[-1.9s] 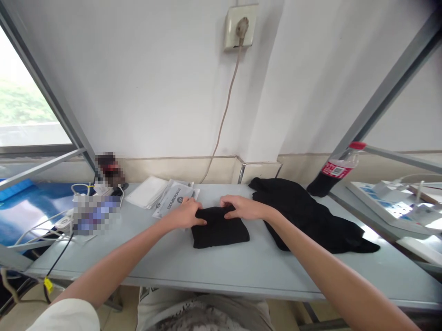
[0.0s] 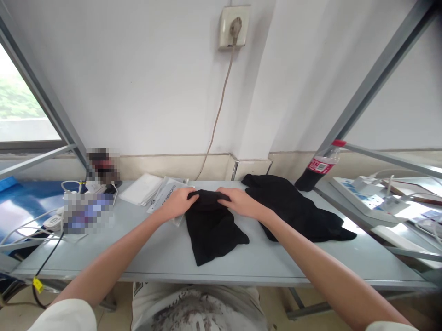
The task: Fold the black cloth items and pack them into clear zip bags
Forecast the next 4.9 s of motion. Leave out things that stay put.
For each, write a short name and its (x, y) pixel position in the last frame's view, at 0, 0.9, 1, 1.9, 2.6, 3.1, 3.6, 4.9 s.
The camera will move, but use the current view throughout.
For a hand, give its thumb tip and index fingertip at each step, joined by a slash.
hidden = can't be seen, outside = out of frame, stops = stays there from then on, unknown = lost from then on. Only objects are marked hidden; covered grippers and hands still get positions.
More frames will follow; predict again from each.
small black cloth: (213, 227) (215, 245) (213, 244) (219, 203) (203, 201) (199, 203) (216, 199) (218, 220)
clear zip bag with barcode label: hidden hidden hidden (143, 188) (177, 212) (180, 210) (184, 195) (191, 215)
left hand: (198, 194)/(196, 200) (214, 285)/(219, 268) (210, 276)/(216, 265) (144, 194)/(143, 196) (186, 191)/(186, 195) (187, 188)/(188, 194) (182, 200)/(194, 203) (192, 214)/(194, 218)
right hand: (217, 201)/(215, 198) (225, 281)/(218, 244) (220, 301)/(208, 242) (215, 193)/(214, 191) (216, 205)/(202, 191) (217, 208)/(197, 194) (223, 197)/(214, 188) (220, 214)/(203, 207)

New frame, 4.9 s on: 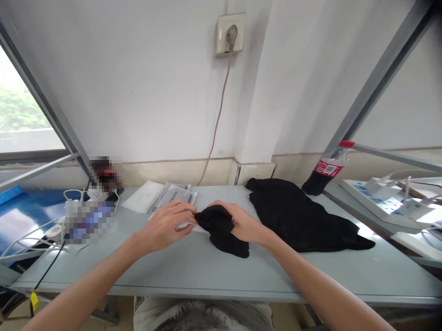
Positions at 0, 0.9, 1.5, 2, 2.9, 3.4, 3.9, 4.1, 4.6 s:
small black cloth: (221, 228) (239, 247) (238, 239) (235, 241) (227, 236) (225, 235) (224, 237) (222, 240) (217, 229)
clear zip bag with barcode label: (193, 223) (188, 245) (187, 234) (180, 229) (191, 191) (192, 201) (198, 205) (198, 194) (211, 183)
left hand: (194, 223)/(196, 226) (208, 209)/(212, 208) (206, 206)/(209, 194) (202, 200)/(207, 190) (203, 194)/(187, 170) (192, 189)/(193, 189) (202, 201)/(201, 200) (195, 197)/(200, 195) (201, 202)/(206, 195)
right hand: (223, 222)/(205, 214) (218, 228)/(211, 221) (213, 220)/(209, 216) (213, 222)/(207, 216) (211, 212)/(205, 200) (209, 211)/(204, 194) (208, 214)/(202, 194) (206, 219)/(199, 195) (214, 203)/(211, 195)

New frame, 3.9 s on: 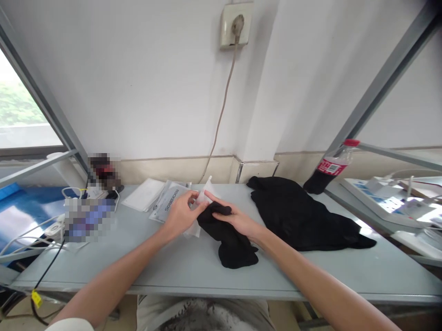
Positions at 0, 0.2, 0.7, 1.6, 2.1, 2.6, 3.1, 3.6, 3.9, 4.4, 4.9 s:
small black cloth: (227, 236) (226, 240) (220, 228) (220, 229) (221, 235) (222, 226) (221, 228) (216, 219) (219, 229) (214, 214) (201, 198)
clear zip bag with barcode label: (201, 204) (201, 193) (214, 182) (206, 183) (206, 208) (206, 205) (202, 208) (198, 206) (203, 215) (201, 205) (187, 197)
left hand: (205, 199)/(204, 199) (197, 196)/(202, 193) (204, 201)/(208, 194) (207, 208)/(207, 213) (203, 206)/(210, 202) (201, 200)/(197, 187) (206, 210)/(203, 196) (203, 208)/(201, 196) (207, 218)/(208, 201) (202, 204)/(200, 196) (188, 187)/(183, 183)
right hand: (212, 214)/(204, 193) (210, 219)/(201, 194) (217, 202)/(214, 193) (216, 209)/(210, 203) (211, 207)/(208, 205) (214, 201)/(212, 202) (211, 206)/(210, 202) (213, 206)/(209, 200) (211, 210)/(206, 203) (214, 211)/(208, 201) (221, 195)/(217, 203)

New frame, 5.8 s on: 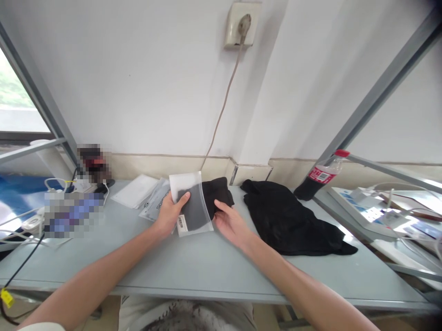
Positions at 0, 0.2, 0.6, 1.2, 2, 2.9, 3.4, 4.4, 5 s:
small black cloth: (204, 201) (203, 202) (205, 207) (203, 213) (204, 219) (211, 220) (205, 212) (198, 213) (205, 207)
clear zip bag with barcode label: (191, 203) (189, 204) (195, 211) (194, 216) (198, 216) (207, 220) (203, 212) (196, 212) (203, 207)
left hand: (189, 192)/(187, 191) (188, 192)/(186, 191) (195, 200)/(192, 193) (192, 194)/(195, 197) (195, 195)/(199, 206) (209, 216)/(208, 201) unknown
right hand: (214, 201)/(212, 193) (213, 202)/(211, 190) (210, 202)/(209, 194) (206, 211)/(207, 200) (205, 225)/(203, 213) (210, 199)/(203, 203) (208, 213)/(202, 207) (204, 216)/(201, 198) (206, 211)/(204, 201)

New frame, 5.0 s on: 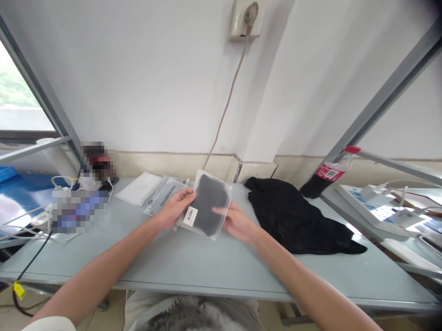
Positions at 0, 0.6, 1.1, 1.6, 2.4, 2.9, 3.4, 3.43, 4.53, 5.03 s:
small black cloth: (209, 205) (210, 209) (209, 215) (197, 203) (205, 205) (208, 211) (209, 216) (209, 216) (219, 203) (195, 202)
clear zip bag with barcode label: (207, 205) (209, 209) (210, 215) (198, 203) (205, 201) (208, 206) (210, 212) (209, 212) (220, 202) (196, 203)
left hand: (197, 191)/(197, 193) (206, 211)/(209, 204) (209, 213)/(211, 203) (198, 193)/(196, 193) (195, 191)/(192, 192) (197, 191)/(199, 197) (203, 200)/(203, 204) (203, 200)/(203, 204) (215, 228)/(212, 195) (192, 191)/(188, 187)
right hand: (211, 208)/(208, 199) (213, 209)/(208, 203) (208, 213)/(202, 204) (218, 199)/(206, 196) (221, 195)/(222, 191) (210, 197)/(213, 198) (203, 197)/(202, 201) (205, 197)/(203, 201) (232, 184)/(227, 191) (211, 200)/(209, 203)

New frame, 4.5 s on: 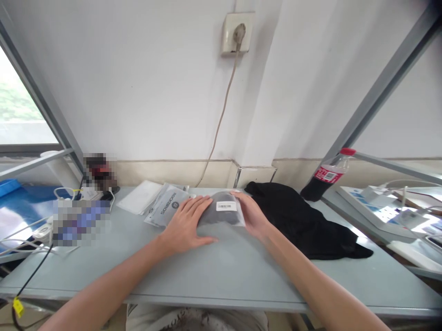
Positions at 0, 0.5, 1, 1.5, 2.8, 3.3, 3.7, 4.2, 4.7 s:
small black cloth: (218, 210) (195, 209) (177, 209) (189, 207) (171, 205) (171, 216) hidden hidden hidden
clear zip bag with barcode label: (219, 209) (197, 210) (178, 209) (188, 207) (171, 206) stops
stack of packed zip bags with logo: (166, 205) (166, 205) (166, 205) (186, 218) (172, 213) stops
left hand: (216, 235)/(212, 201) (192, 198)/(188, 194) (177, 201)/(167, 197) (190, 203)/(184, 197) (174, 197)/(172, 200) (178, 195)/(178, 185) (186, 205)/(184, 193) (186, 207)/(184, 196) (188, 205)/(183, 195)
right hand: (230, 190)/(226, 197) (210, 206)/(210, 210) (194, 207)/(193, 211) (196, 211)/(200, 200) (188, 206)/(192, 198) (184, 215)/(187, 201) (185, 218)/(185, 204) (184, 219)/(185, 207) (202, 225)/(200, 223)

